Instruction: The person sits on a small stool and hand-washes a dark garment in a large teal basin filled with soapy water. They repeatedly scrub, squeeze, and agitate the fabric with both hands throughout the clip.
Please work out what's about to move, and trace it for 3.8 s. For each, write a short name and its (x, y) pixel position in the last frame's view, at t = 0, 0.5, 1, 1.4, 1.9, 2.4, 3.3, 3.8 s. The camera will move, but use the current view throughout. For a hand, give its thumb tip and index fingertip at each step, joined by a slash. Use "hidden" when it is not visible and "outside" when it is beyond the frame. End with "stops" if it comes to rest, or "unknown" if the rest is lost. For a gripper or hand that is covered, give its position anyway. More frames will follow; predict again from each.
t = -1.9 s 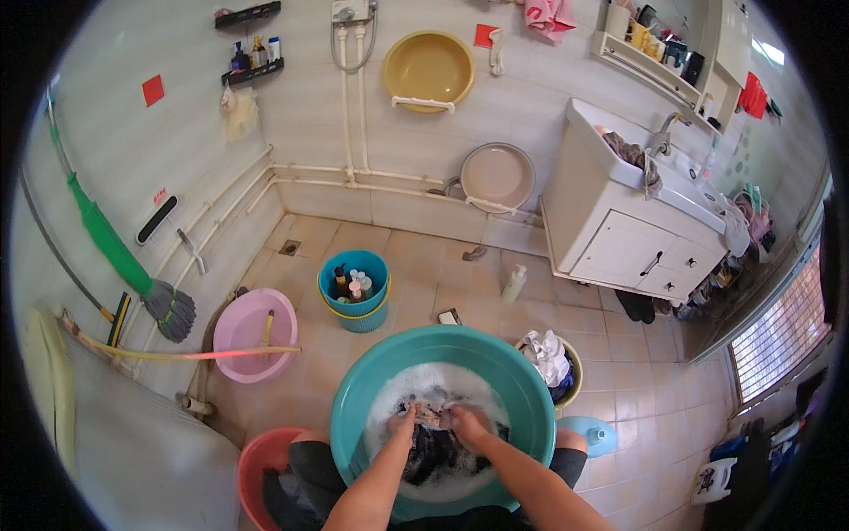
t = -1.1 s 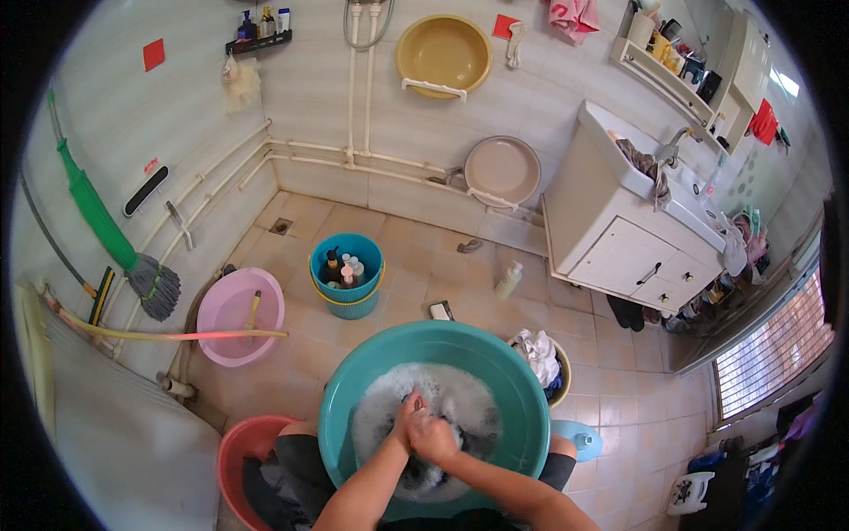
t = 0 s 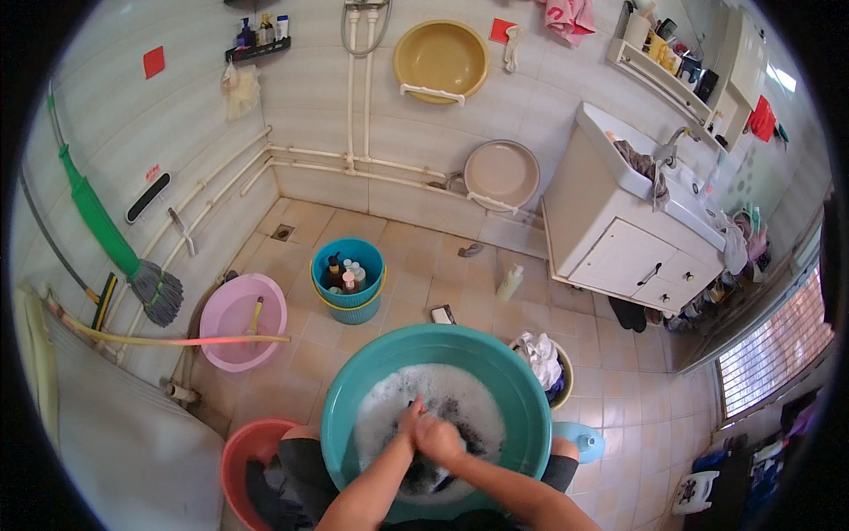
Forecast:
dark garment: (428, 459) (435, 444) (431, 458) (438, 445) (443, 437) (435, 437) (449, 431) (428, 422)
left hand: (417, 398)/(425, 410) (422, 408)/(399, 408) (427, 397)/(430, 404) (422, 403)/(400, 408) (408, 380)/(416, 389) (409, 396)/(400, 378) (418, 427)/(416, 414) (412, 409)/(402, 395)
right hand: (419, 422)/(424, 427) (446, 415)/(459, 408) (431, 405)/(436, 409) (444, 410)/(458, 404) (466, 385)/(474, 387) (457, 423)/(462, 423) (499, 458)/(510, 440) (442, 417)/(449, 398)

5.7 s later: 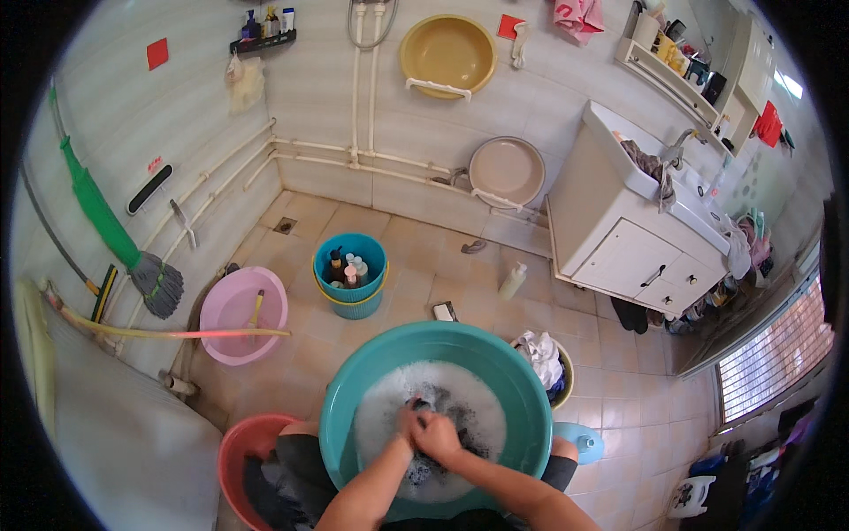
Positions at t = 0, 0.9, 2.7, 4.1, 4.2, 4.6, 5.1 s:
dark garment: (432, 443) (429, 451) (423, 432) (440, 420) (430, 416) stops
left hand: (416, 404)/(417, 404) (417, 396)/(428, 400) (406, 400)/(418, 400) (426, 393)/(416, 391) (412, 399)/(396, 393) (414, 395)/(425, 399) (409, 393)/(404, 394)
right hand: (406, 413)/(413, 415) (419, 408)/(426, 412) (407, 415)/(413, 409) (451, 386)/(460, 388) (444, 401)/(459, 395) (405, 419)/(410, 410) (443, 397)/(451, 396)

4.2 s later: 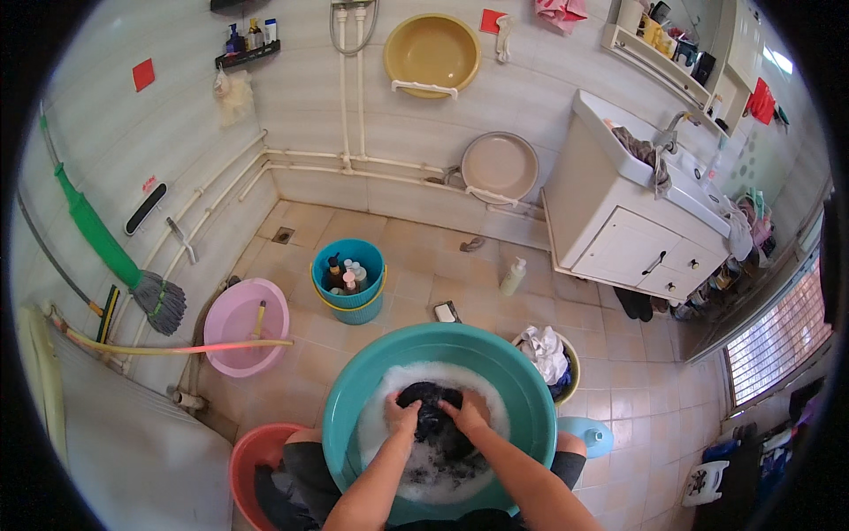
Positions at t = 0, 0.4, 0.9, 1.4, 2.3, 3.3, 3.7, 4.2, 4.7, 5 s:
dark garment: (435, 417) (428, 426) (435, 423) (427, 428) (429, 443) (443, 421) (441, 414) (444, 410) (434, 421) (432, 432)
left hand: (416, 401)/(400, 396) (418, 397)/(429, 400) (412, 395)/(408, 397) (414, 403)/(422, 403) (420, 402)/(427, 403) (418, 415)/(419, 395) (430, 388)/(426, 392) (403, 386)/(402, 384) (413, 389)/(420, 393) (417, 396)/(429, 398)
right hand: (448, 401)/(463, 394) (408, 422)/(413, 413) (446, 398)/(455, 396) (403, 425)/(411, 423) (405, 418)/(414, 420) (451, 423)/(455, 415) (436, 431)/(462, 404) (477, 387)/(482, 376) (437, 407)/(444, 395) (411, 419)/(420, 417)

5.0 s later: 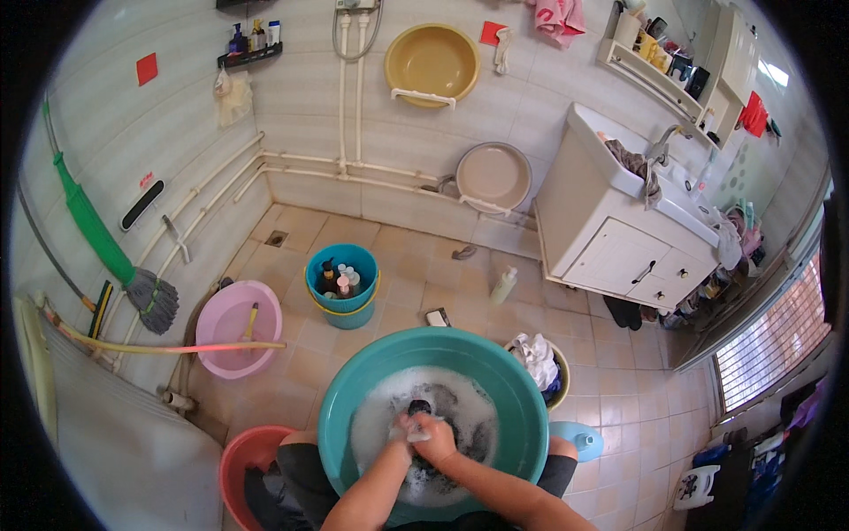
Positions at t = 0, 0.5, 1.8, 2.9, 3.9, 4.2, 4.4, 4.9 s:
dark garment: (426, 435) (428, 436) (425, 434) (422, 435) (432, 449) (437, 418) (433, 411) (438, 427)
left hand: (410, 401)/(422, 403) (401, 412)/(389, 414) (416, 402)/(421, 406) (412, 406)/(423, 407) (423, 400)/(430, 405) (408, 371)/(397, 366) (414, 411)/(395, 390) (400, 410)/(398, 411)
right hand: (406, 422)/(415, 420) (447, 411)/(460, 401) (406, 422)/(414, 420) (405, 426)/(414, 421) (422, 402)/(430, 407) (469, 390)/(481, 388) (441, 422)/(459, 398) (461, 398)/(455, 401)

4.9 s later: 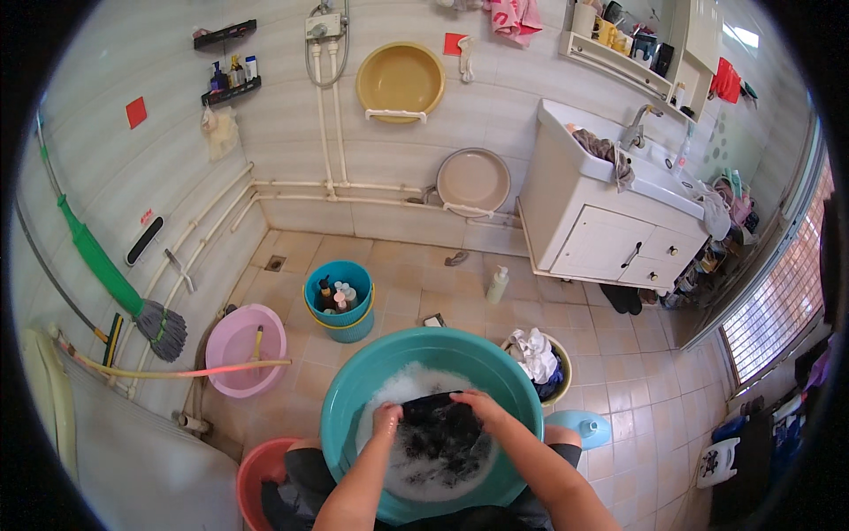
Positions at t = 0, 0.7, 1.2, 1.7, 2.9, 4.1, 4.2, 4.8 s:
dark garment: (438, 425) (422, 424) (431, 427) (416, 431) (415, 429) (422, 442) (431, 430) (415, 421)
left hand: (401, 412)/(399, 413) (398, 397)/(413, 403) (420, 398)/(413, 402) (395, 396)/(412, 406) (396, 401)/(415, 409) (407, 402)/(413, 406) (416, 400)/(409, 401) (401, 399)/(418, 409)
right hand: (455, 394)/(452, 397) (406, 423)/(415, 405) (441, 391)/(449, 395) (413, 417)/(417, 402) (390, 434)/(393, 423) (414, 401)/(419, 404) (430, 395)/(435, 397) (390, 433)/(394, 430)

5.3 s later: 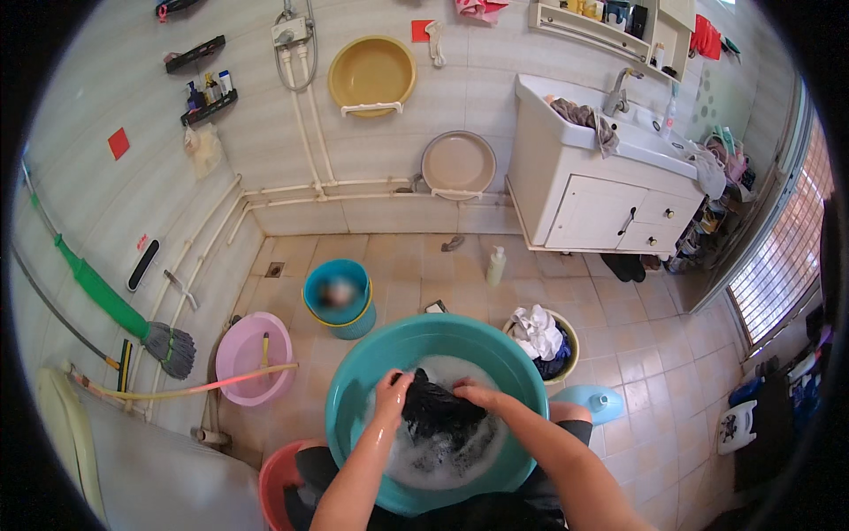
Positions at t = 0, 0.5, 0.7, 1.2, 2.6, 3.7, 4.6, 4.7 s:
dark garment: (438, 410) (432, 408) (442, 395) (440, 393) (432, 432) stops
left hand: (410, 376)/(409, 378) (385, 365)/(378, 373) (396, 356)/(389, 364) (424, 398)/(394, 357) (410, 407)/(398, 413) (408, 389)/(421, 398) (419, 393)/(424, 398) (418, 392)/(426, 397)
right hand: (450, 392)/(452, 391) (474, 397)/(468, 393) (475, 366)/(477, 344) (434, 349)/(430, 349) (439, 406)/(445, 392) (419, 404)/(427, 398) (430, 403)/(432, 395) (423, 409)/(425, 400)

